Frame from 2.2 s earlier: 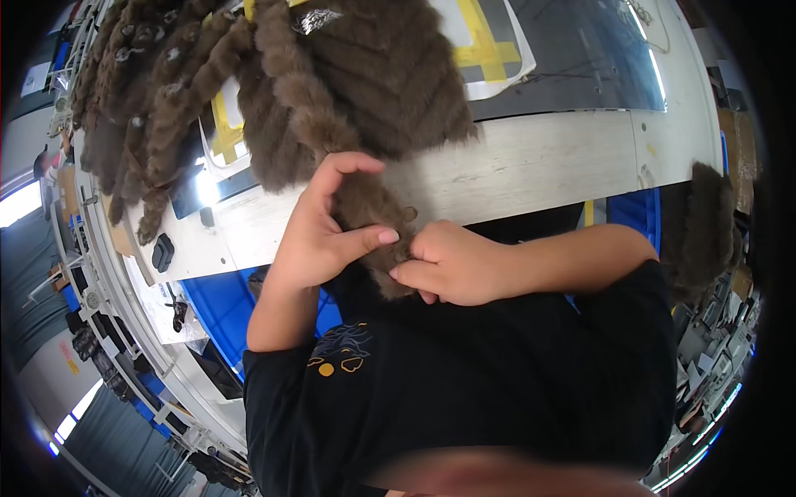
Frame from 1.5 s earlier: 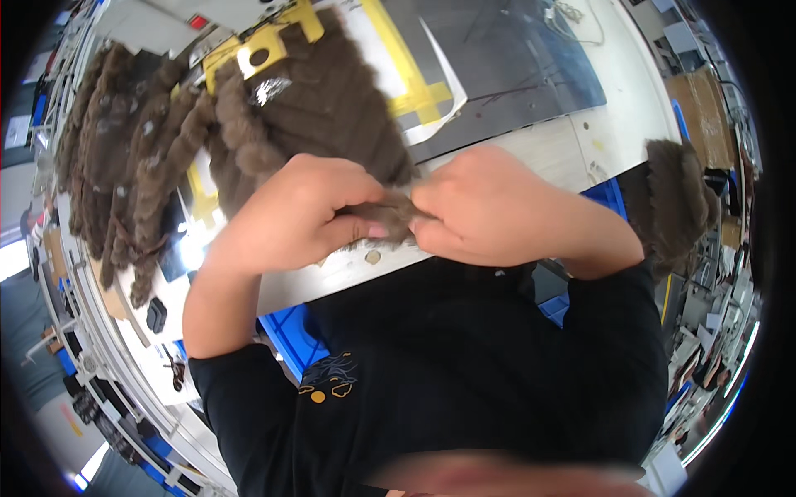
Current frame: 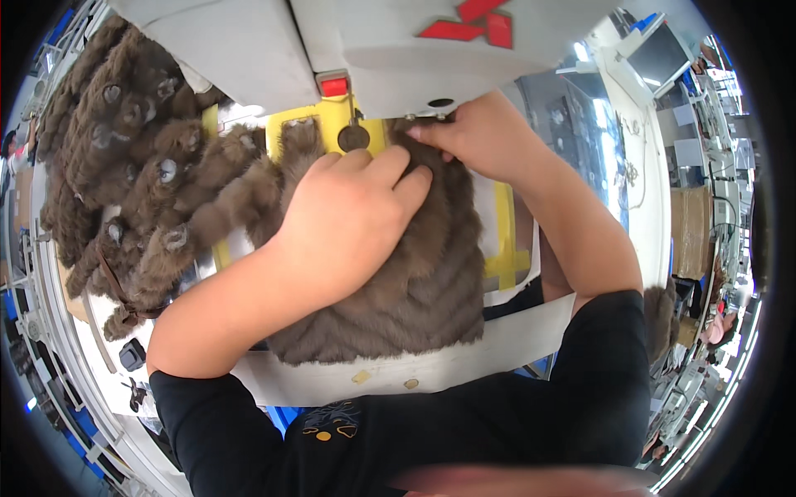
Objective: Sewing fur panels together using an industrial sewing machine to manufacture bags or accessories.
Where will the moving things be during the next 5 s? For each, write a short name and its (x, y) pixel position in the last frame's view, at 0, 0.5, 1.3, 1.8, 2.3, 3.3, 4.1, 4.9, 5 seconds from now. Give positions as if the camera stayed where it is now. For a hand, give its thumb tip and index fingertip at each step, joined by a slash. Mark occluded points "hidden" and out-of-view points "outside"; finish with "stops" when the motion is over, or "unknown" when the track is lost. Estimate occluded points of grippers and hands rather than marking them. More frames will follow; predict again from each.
brown chevron fur panel: (386, 280) (386, 280) (401, 281) (402, 284) (404, 285) (414, 279) stops
brown fur strap: (404, 255) (400, 262) (378, 277) (378, 278) (380, 270) (377, 271) (386, 278) (319, 158) (319, 156)
left hand: (384, 207)/(413, 179) (380, 198)/(403, 162) (378, 170)/(392, 157) (389, 168)/(397, 153) (387, 165)/(394, 150) (388, 165)/(394, 153) (399, 168)/(411, 148) (398, 205)/(416, 157) (397, 201)/(416, 153)
right hand: (414, 134)/(409, 117) (406, 123)/(412, 93) (421, 108)/(426, 98) (454, 140)/(450, 129) (450, 150)/(425, 141) (444, 153)/(443, 154) (462, 137)/(429, 128) (471, 113)/(442, 110) (470, 112)/(444, 109)

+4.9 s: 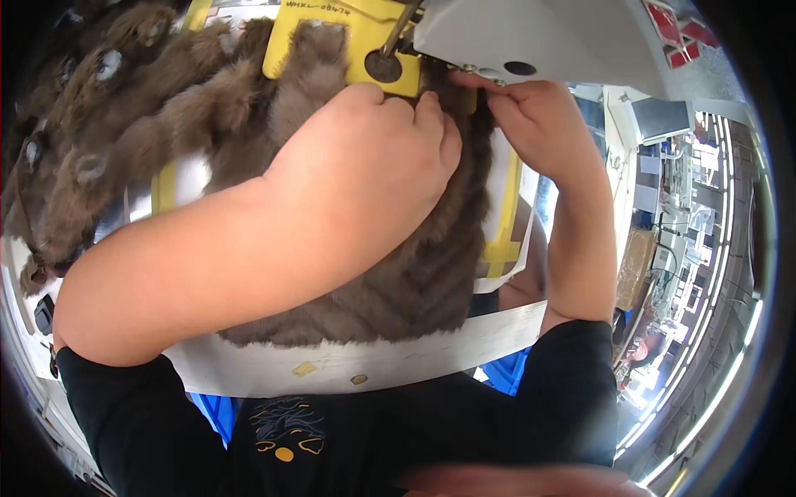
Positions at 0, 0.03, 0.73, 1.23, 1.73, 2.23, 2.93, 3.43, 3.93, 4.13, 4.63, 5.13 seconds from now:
brown chevron fur panel: (392, 267) (392, 265) (378, 244) (415, 256) (459, 245) (460, 243) (478, 262) (461, 262) (468, 296) (519, 305) (518, 324) (637, 386)
brown fur strap: (305, 93) (305, 91) (297, 70) (369, 212) (345, 215) (381, 207) (369, 261) (352, 261) (357, 246) (387, 246) (405, 246) (630, 328)
left hand: (390, 172)/(428, 123) (390, 168)/(429, 118) (383, 143)/(414, 94) (382, 122)/(409, 84) (366, 106)/(400, 78) (370, 126)/(398, 99) (375, 159)/(414, 122) (355, 159)/(397, 121) (349, 169)/(406, 116) (286, 163)/(326, 95) (201, 118)/(214, 74) (212, 100)/(187, 47)
right hand: (497, 97)/(464, 83) (496, 95)/(466, 82) (486, 75)/(477, 59) (486, 116)/(458, 91) (456, 127)/(427, 99) (454, 140)/(432, 124) (458, 160)/(451, 162) (445, 171)/(436, 165) (457, 169)/(444, 158) (502, 178)/(510, 130) (510, 223)/(527, 172) (648, 359)/(655, 349)

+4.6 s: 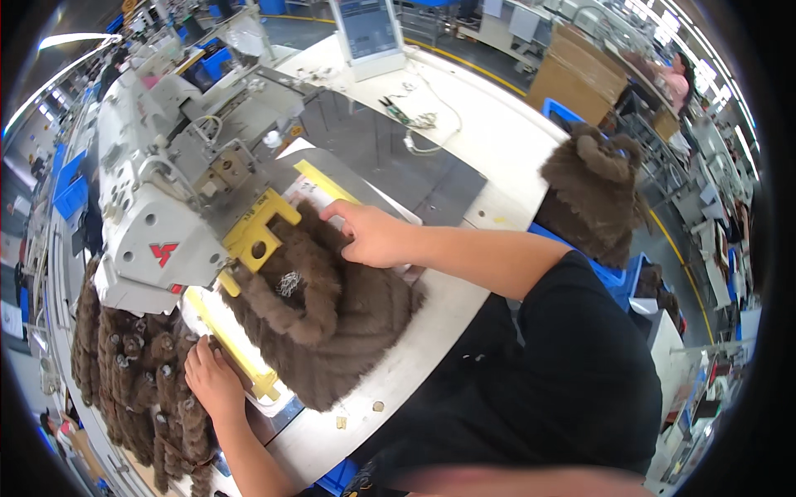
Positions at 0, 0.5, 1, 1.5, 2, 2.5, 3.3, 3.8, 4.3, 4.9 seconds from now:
brown chevron fur panel: (338, 311) (630, 191) (598, 188) stops
brown fur strap: (311, 326) (508, 153) (584, 168) hidden hidden hidden hidden hidden hidden hidden
left hand: (215, 356)/(203, 338) (211, 347)/(185, 339) (209, 349)/(195, 356) (248, 369)/(218, 352) outside outside outside outside outside outside
right hand: (345, 253)/(326, 220) (579, 121)/(564, 109) (600, 162)/(608, 154) (552, 159)/(557, 147) (450, 166)/(447, 155) (427, 182)/(421, 171) (428, 189)/(422, 179) (426, 191)/(420, 180) (423, 193)/(418, 179) (408, 201)/(400, 189)

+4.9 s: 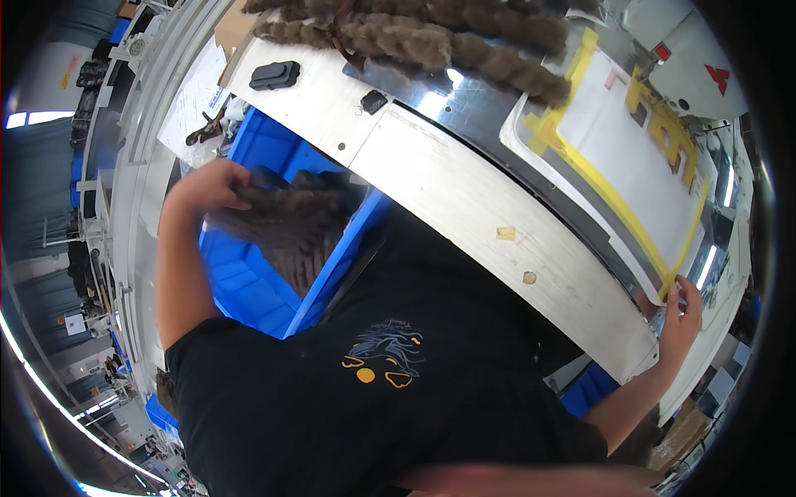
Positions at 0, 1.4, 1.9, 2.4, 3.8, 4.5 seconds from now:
brown chevron fur panel: (289, 217) (742, 298) (599, 275) (578, 258) (611, 229) (626, 203)
left hand: (243, 209)/(236, 194) (704, 179)/(732, 132) (596, 182)/(626, 152) (600, 90)/(594, 69) (578, 153)/(593, 121) (598, 102)/(602, 85)
right hand: (678, 288)/(683, 278) (708, 342)/(735, 309) (649, 262)/(655, 231) (670, 195)/(670, 218) (662, 245)/(668, 230) (682, 200)/(682, 189)

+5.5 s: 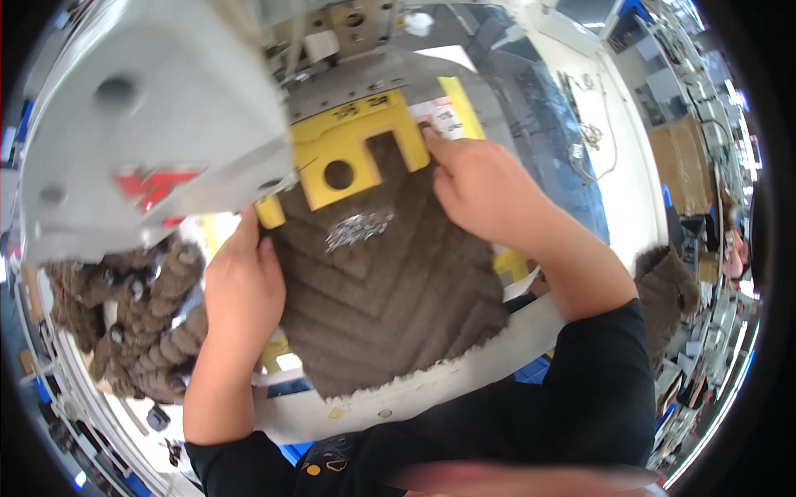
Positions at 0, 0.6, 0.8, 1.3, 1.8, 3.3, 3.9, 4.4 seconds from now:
brown chevron fur panel: (386, 276) (381, 285) (381, 284) (381, 283) (384, 278) (403, 419) stops
brown fur strap: (174, 343) (174, 343) (174, 343) (174, 343) (174, 343) (315, 279) (386, 298) (416, 315)
left hand: (260, 243)/(250, 206) (263, 240)/(250, 202) (261, 240)/(250, 202) (262, 236)/(249, 199) (285, 276)/(253, 234) (285, 460)/(206, 301) (353, 448)/(308, 411) (396, 384)/(391, 370)
right hand: (443, 172)/(433, 133) (446, 164)/(432, 131) (444, 166)/(429, 131) (446, 164)/(432, 130) (451, 154)/(434, 119) (431, 340)/(430, 301) (478, 264)/(464, 249) (443, 332)/(406, 326)

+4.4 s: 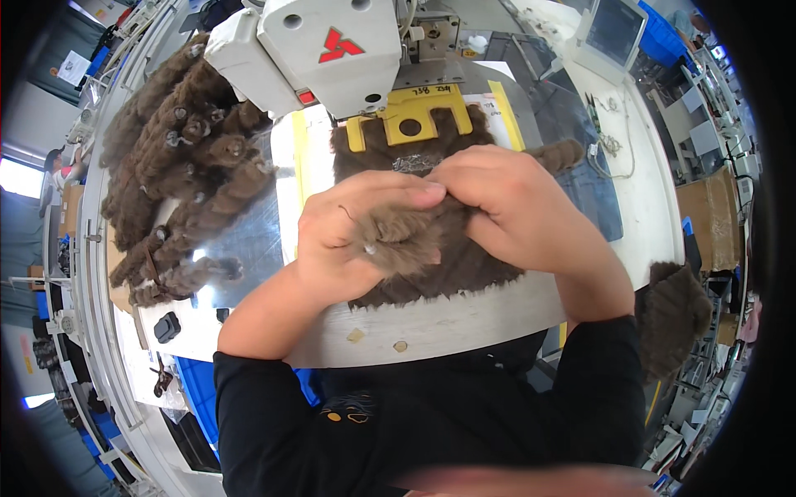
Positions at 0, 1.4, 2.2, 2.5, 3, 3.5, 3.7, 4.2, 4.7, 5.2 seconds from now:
brown fur strap: (450, 221) (450, 280) (450, 281) (447, 282) (458, 296) (455, 299) (453, 296) (467, 244) (419, 234) (418, 238)
left hand: (428, 253)/(432, 200) (408, 205)/(418, 207) (405, 189)/(419, 193) (405, 185)/(418, 193) (437, 244)/(439, 223) (422, 232)/(414, 223) (426, 231)/(420, 216) (456, 210)/(433, 170) (373, 198)/(400, 156) (376, 186)/(386, 162)
right hand: (470, 214)/(444, 195) (444, 226)/(445, 214) (426, 220)/(440, 201) (430, 223)/(449, 203) (469, 219)/(470, 199) (434, 238)/(446, 210) (424, 228)/(439, 208) (431, 130)/(439, 137) (384, 127)/(393, 128) (382, 129)/(395, 125)

